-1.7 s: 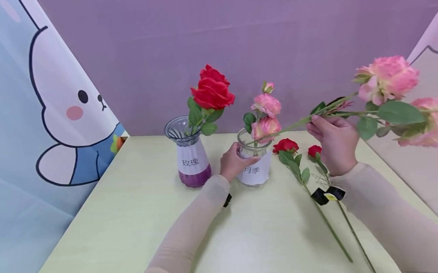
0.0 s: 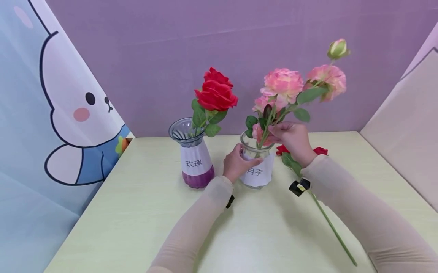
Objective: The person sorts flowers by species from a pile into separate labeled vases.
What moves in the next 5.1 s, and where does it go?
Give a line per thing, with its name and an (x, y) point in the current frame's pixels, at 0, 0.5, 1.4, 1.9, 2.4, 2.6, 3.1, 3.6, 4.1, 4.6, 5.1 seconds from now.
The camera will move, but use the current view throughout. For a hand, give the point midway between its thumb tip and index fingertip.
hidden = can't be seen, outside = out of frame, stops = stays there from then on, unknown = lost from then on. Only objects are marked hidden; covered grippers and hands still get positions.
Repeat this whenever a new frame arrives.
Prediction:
pink rose sprig with bud: (286, 108) (288, 120) (297, 114) stops
small red rose: (322, 154) (322, 154) (322, 154) (322, 154) (322, 154) (322, 154) (334, 188) (335, 186) (336, 168) (340, 164) (330, 160)
left hand: (253, 153) (253, 153) (237, 158) (190, 151) (178, 136) (178, 138) (191, 147) (191, 149) (190, 147) stops
right hand: (267, 129) (268, 139) (310, 156) (336, 171) (341, 186) (339, 189) (332, 195) (333, 196) (330, 175) (330, 169) (302, 167)

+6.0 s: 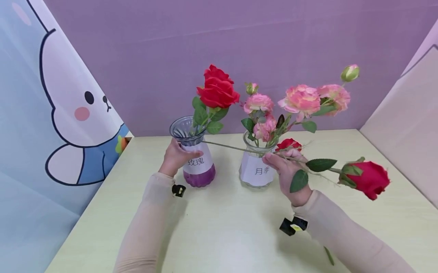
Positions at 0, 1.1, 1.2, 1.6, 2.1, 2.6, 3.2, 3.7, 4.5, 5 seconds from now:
small red rose: (311, 165) (312, 116) (303, 111) (264, 87) (227, 86) (203, 107) (193, 121) stops
leafy red rose: (290, 146) (290, 146) (290, 146) (290, 146) (290, 146) (290, 146) (290, 146) (290, 146) (290, 146) (296, 184)
right hand: (271, 157) (255, 126) (249, 122) (224, 112) (206, 112) (195, 128) (216, 161) (277, 186) (311, 187) (302, 201)

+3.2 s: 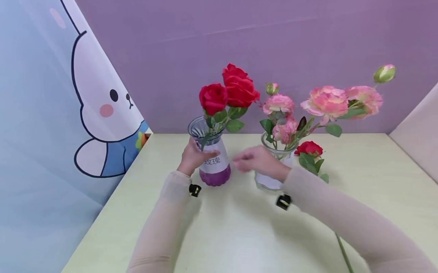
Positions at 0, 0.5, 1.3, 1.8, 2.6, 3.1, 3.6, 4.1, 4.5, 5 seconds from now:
leafy red rose: (315, 171) (315, 171) (315, 171) (314, 189) (328, 180) (339, 174) (330, 172) (311, 173) (314, 140) (289, 99)
right hand: (233, 161) (294, 190) (331, 193) (322, 206) (318, 187) (323, 176) (312, 172) (284, 160) (277, 128) (249, 100)

